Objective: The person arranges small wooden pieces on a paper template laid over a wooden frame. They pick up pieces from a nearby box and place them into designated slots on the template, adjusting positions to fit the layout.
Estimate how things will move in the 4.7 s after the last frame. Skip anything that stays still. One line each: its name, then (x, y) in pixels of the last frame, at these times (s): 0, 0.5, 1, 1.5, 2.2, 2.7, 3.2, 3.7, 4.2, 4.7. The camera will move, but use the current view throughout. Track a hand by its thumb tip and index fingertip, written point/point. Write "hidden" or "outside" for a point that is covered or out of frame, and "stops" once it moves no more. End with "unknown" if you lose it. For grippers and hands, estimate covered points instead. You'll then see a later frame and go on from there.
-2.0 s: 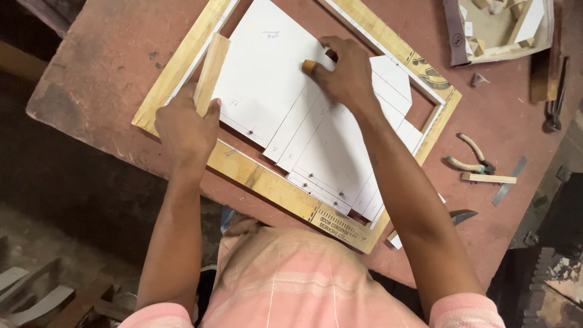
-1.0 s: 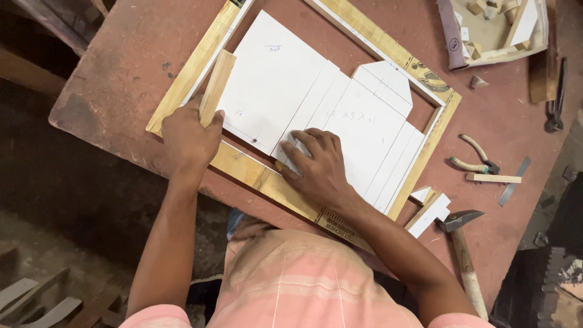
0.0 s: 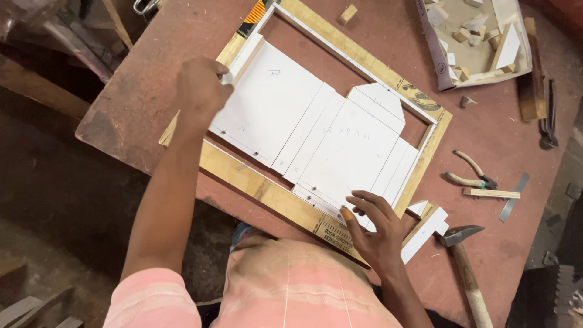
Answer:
long narrow white-faced wooden strip: (240, 64) (234, 80) (233, 80) (228, 80) stops
white-faced rectangular wooden strip: (424, 233) (424, 233) (424, 233) (424, 233) (424, 233) (424, 233) (438, 221) (329, 224) (318, 217) (319, 219)
left hand: (230, 89)/(223, 69) (233, 94)/(222, 78) (222, 98)/(226, 88) (206, 133)/(216, 111) (181, 122)/(201, 118) (317, 216)/(341, 210) (336, 238)/(352, 227) (317, 231)/(334, 212) (317, 235)/(331, 216) (313, 236)/(329, 215)
right hand: (344, 211)/(349, 197) (354, 212)/(358, 199) (346, 215)/(348, 204) (340, 223)/(342, 210) (341, 224)/(344, 213) (453, 244)/(466, 240) (422, 244)/(441, 228) (334, 238)/(339, 216) (333, 243)/(342, 220) (334, 245)/(340, 222)

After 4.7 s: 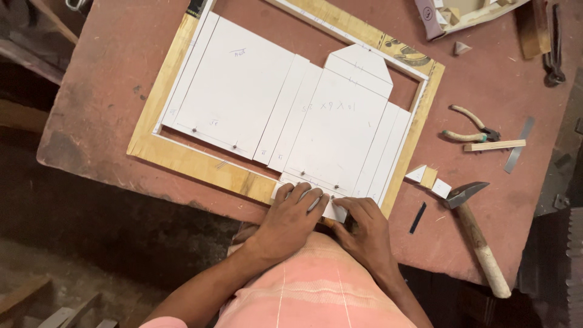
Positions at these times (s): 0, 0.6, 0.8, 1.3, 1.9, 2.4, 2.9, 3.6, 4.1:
white-faced rectangular wooden strip: (313, 200) (317, 199) (304, 168) (262, 25) (271, 35) (269, 33) (269, 36) (259, 31) (263, 39)
left hand: (309, 219)/(324, 195) (308, 214)/(326, 195) (281, 181)/(314, 164) (252, 30)/(275, 15) (265, 41)/(283, 29) (269, 47)/(281, 36) (281, 47)/(279, 41) (281, 43)/(278, 26) (270, 53)/(271, 42)
right hand: (333, 225)/(337, 201) (337, 220)/(349, 194) (343, 210)/(355, 193) (343, 200)/(348, 191) (343, 199)/(349, 189) (346, 199)/(350, 189) (353, 198)/(357, 190) (456, 59)/(459, 51) outside

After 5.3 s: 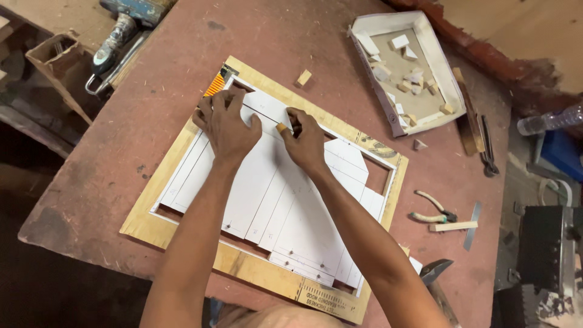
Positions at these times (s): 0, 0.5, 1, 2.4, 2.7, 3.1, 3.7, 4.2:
small white-faced wooden triangle: (390, 248) (390, 248) (390, 248) (390, 248) (390, 248) (387, 256) (357, 245) (358, 248)
small wooden block with one white face: (404, 251) (404, 251) (404, 251) (407, 254) (405, 266) (304, 250) (307, 239) (307, 239)
small white-faced wooden block: (415, 264) (415, 264) (415, 264) (413, 261) (336, 251) (315, 247) (271, 220) (337, 267)
left hand: (253, 120)/(244, 97) (258, 110)/(244, 94) (261, 114)/(243, 94) (256, 117)/(251, 102) (343, 266)/(347, 237) (315, 253)/(321, 232) (285, 227)/(294, 210) (339, 290)/(346, 249)
right hand: (278, 129)/(290, 113) (263, 164)/(290, 134) (304, 236)/(322, 208) (402, 270)/(418, 251) (400, 274)/(411, 256) (392, 271)/(396, 245) (371, 263)/(379, 237) (346, 290)/(352, 278)

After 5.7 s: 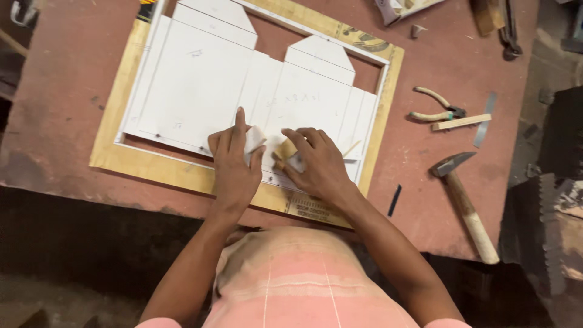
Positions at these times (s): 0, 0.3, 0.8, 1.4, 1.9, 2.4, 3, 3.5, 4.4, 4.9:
small wooden block with one white face: (288, 150) (324, 143) (327, 153) (276, 64) (284, 31) stops
small white-faced wooden block: (254, 141) (265, 138) (299, 168) (282, 153) (282, 153) (282, 153) (265, 26) (270, 26) (274, 22) (274, 22)
left hand: (262, 150)/(242, 110) (274, 152)/(252, 107) (295, 174)/(305, 133) (276, 80)/(277, 46) (277, 28)/(282, 22) (298, 124)/(294, 88) (263, 45)/(272, 14) (271, 44)/(277, 14) (268, 45)/(273, 26) (265, 44)/(275, 24)
right hand: (287, 160)/(290, 132) (343, 138)/(316, 133) (343, 153)/(326, 145) (318, 172)/(318, 164) (324, 170)/(325, 167) (326, 170)/(327, 166) (327, 172)/(328, 169) (328, 170)/(328, 167) (377, 16)/(380, 13) outside

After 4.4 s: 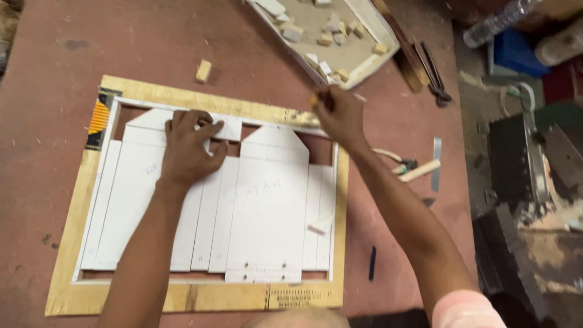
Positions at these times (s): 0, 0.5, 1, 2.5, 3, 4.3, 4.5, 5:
small narrow white-faced block: hidden (313, 28) (321, 142) stops
small narrow white-faced block: hidden hidden hidden outside outside (332, 146) (332, 145) (336, 146)
left hand: (220, 145)/(221, 128) (217, 145)/(223, 126) (219, 145)/(224, 127) (229, 149)/(219, 105) (231, 152)/(216, 109) (239, 152)/(231, 120) (238, 152)/(230, 122) (238, 148)/(231, 126)
right hand: (315, 99)/(318, 96) (317, 41)/(318, 17) (327, 157)/(327, 131) (335, 38)/(338, 24) (322, 5)/outside (331, 155)/(333, 136) (335, 155)/(332, 135) (337, 174)/(337, 159)

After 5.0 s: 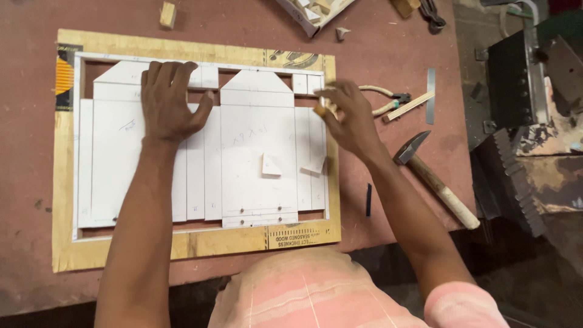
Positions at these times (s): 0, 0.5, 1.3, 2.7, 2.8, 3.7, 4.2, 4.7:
small white-faced wooden triangle: (315, 166) (318, 187) hidden (303, 160) (303, 160) (292, 151) (286, 145) (284, 148)
white-faced wooden wedge: (271, 165) (287, 180) (257, 169) (178, 67) stops
small wooden wedge: hidden hidden hidden (269, 156) (269, 156) (268, 154) (268, 155) (249, 142)
left hand: (209, 96)/(196, 70) (298, 201)/(293, 170) (267, 180)/(272, 166) (187, 72)/(175, 55) (191, 72)/(173, 51) (130, 83)/(100, 60) (245, 139)/(231, 110) (248, 155)/(246, 126)
right hand: (318, 115)/(318, 99) (304, 193)/(305, 168) (339, 284)/(333, 262) (300, 140)/(303, 142) (299, 141)/(303, 142) (277, 162)/(274, 143) (295, 148)/(290, 143) (293, 147)/(283, 144)

